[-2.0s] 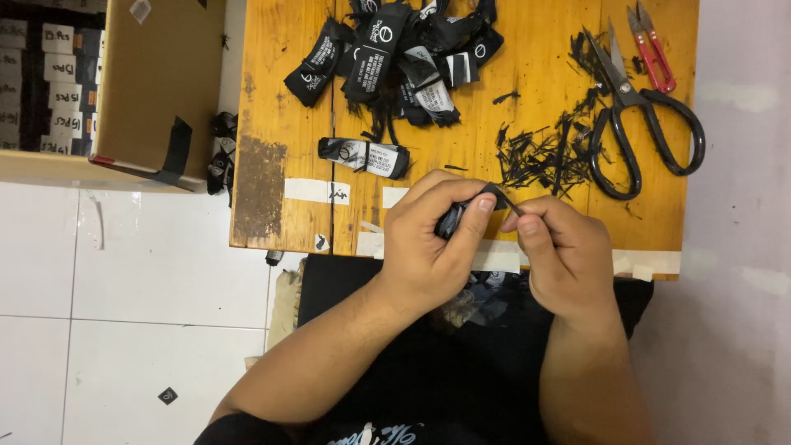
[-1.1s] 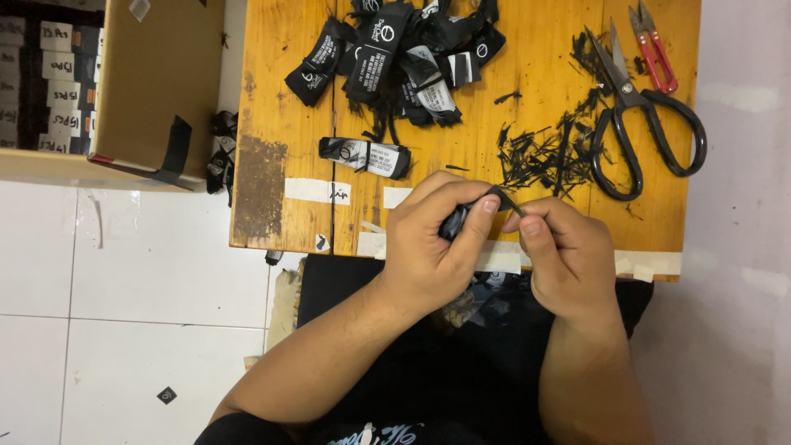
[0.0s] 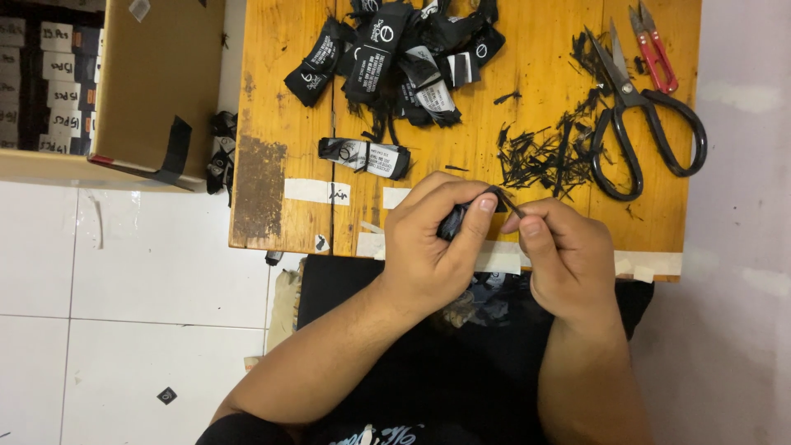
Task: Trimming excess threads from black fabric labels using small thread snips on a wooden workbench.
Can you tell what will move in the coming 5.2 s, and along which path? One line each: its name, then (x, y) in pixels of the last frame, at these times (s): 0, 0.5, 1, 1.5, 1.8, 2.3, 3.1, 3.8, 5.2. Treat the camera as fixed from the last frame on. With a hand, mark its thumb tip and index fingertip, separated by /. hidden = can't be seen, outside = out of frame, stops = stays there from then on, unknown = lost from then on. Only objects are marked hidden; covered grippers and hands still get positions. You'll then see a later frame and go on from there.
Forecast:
bundle of black fabric labels: (470, 214) (473, 215) (474, 216) (473, 215) (471, 208) (483, 226) (494, 220) (459, 195) (463, 198)
small black thread snips: (533, 224) (533, 224) (533, 225) (534, 221) (548, 217) (551, 214) (561, 229) (533, 214) (531, 218)
left hand: (482, 190)/(497, 195) (491, 197)/(503, 200) (493, 197)/(503, 201) (491, 193)/(506, 197) (481, 192)/(496, 188) (484, 236)/(502, 249) (514, 216)/(524, 195) (479, 186)/(475, 176) (485, 189)/(480, 176)
right hand: (530, 215)/(504, 228) (530, 215)/(504, 228) (531, 214)/(506, 228) (533, 211)/(507, 229) (548, 204)/(516, 220) (528, 212)/(519, 201) (526, 219)/(532, 215) (539, 212)/(509, 212) (529, 213)/(507, 228)

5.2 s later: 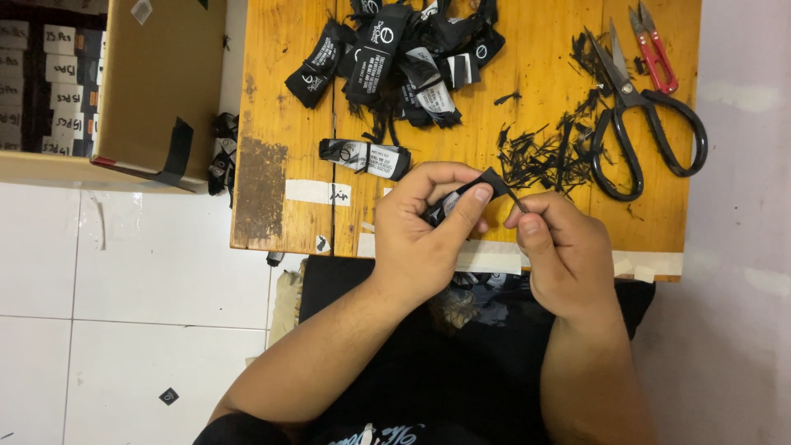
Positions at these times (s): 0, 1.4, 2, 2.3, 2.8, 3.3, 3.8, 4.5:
left hand: (486, 189)/(481, 177) (485, 191)/(489, 181) (485, 191)/(490, 181) (486, 190)/(493, 183) (481, 185)/(488, 179) (484, 187)/(488, 177) (489, 187)/(493, 182) (491, 190)/(496, 185)

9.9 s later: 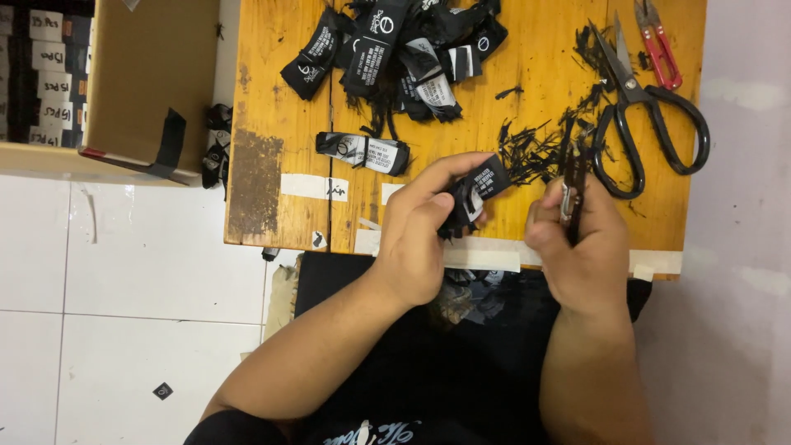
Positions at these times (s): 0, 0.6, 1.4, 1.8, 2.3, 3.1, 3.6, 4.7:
bundle of black fabric labels: (473, 195) (495, 203) (498, 193) (499, 192) (504, 203) (524, 207) (499, 215) (481, 207)
small black thread snips: (572, 185) (583, 224) (589, 216) (655, 219) (610, 207) (627, 198) (579, 219) (577, 210)
left hand: (446, 198)/(489, 164) (474, 195)/(518, 159) (480, 224)/(506, 143) (491, 217)/(510, 136) (495, 234)/(519, 152) (498, 205)/(510, 172) (494, 189)/(478, 158) (494, 200)/(507, 150)
right hand: (528, 217)/(541, 209) (485, 239)/(556, 231) (515, 212)/(562, 231) (568, 199)/(603, 198) (522, 210)/(555, 204) (558, 219)/(597, 209) (494, 235)/(551, 236) (609, 210)/(534, 201)

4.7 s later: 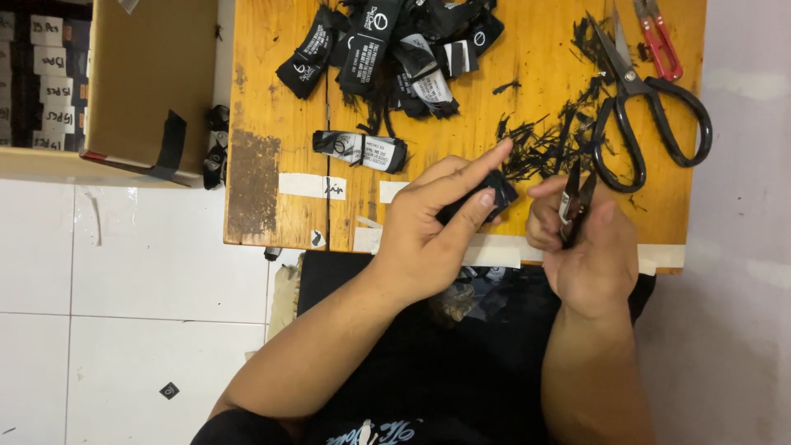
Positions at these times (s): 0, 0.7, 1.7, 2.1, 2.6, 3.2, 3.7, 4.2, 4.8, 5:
bundle of black fabric labels: (477, 201) (472, 203) (483, 203) (480, 198) (498, 209) (510, 216) (524, 215) (504, 213) stops
small black thread snips: (575, 204) (550, 214) (550, 215) (553, 213) (589, 211) (602, 201) (616, 203) (597, 210) (570, 215) (571, 217)
left hand: (490, 194)/(502, 144) (480, 197)/(481, 175) (482, 200)/(489, 208) (477, 193)/(486, 195) (504, 207)/(515, 211) (506, 214)/(522, 203) (519, 222)/(537, 216) (504, 217)/(521, 207) (503, 206)/(516, 195) (507, 207)/(521, 196)
right hand: (607, 203)/(532, 196) (546, 219)/(549, 196) (545, 215)/(548, 195) (547, 210)/(552, 194) (532, 207)/(536, 196) (547, 207)/(546, 211) (563, 210)/(562, 205) (625, 209)/(570, 191) (575, 216)/(556, 206) (572, 217)/(555, 207)

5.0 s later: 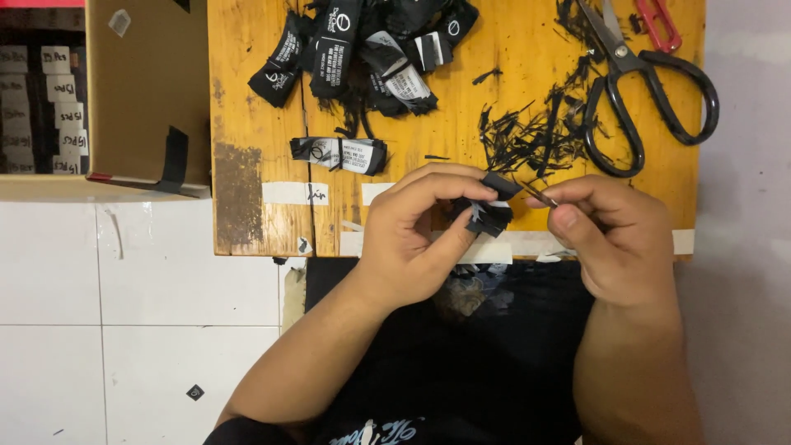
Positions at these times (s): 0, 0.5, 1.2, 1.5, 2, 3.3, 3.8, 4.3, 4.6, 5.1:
bundle of black fabric labels: (476, 208) (478, 209) (478, 210) (478, 210) (481, 211) (493, 218) (495, 219) (488, 208) (496, 211) (498, 217)
small black thread snips: (557, 209) (557, 209) (557, 208) (559, 207) (557, 209) (561, 211) (561, 210) (602, 202) (586, 206) (578, 208)
left hand: (477, 206)/(491, 194) (477, 208)/(495, 197) (478, 206)/(495, 195) (477, 205)/(495, 193) (479, 207)/(497, 195) (492, 216)/(514, 201) (493, 216)/(515, 202) (493, 211)/(505, 186) (495, 215)/(511, 183) (498, 218)/(522, 186)
right hand: (556, 210)/(542, 199) (549, 206)/(542, 199) (549, 207)/(541, 199) (550, 204)/(542, 200) (549, 208)/(540, 198) (548, 204)/(536, 199) (546, 201)/(538, 204) (558, 201)/(555, 189) (533, 202)/(538, 186) (524, 203)/(533, 198)

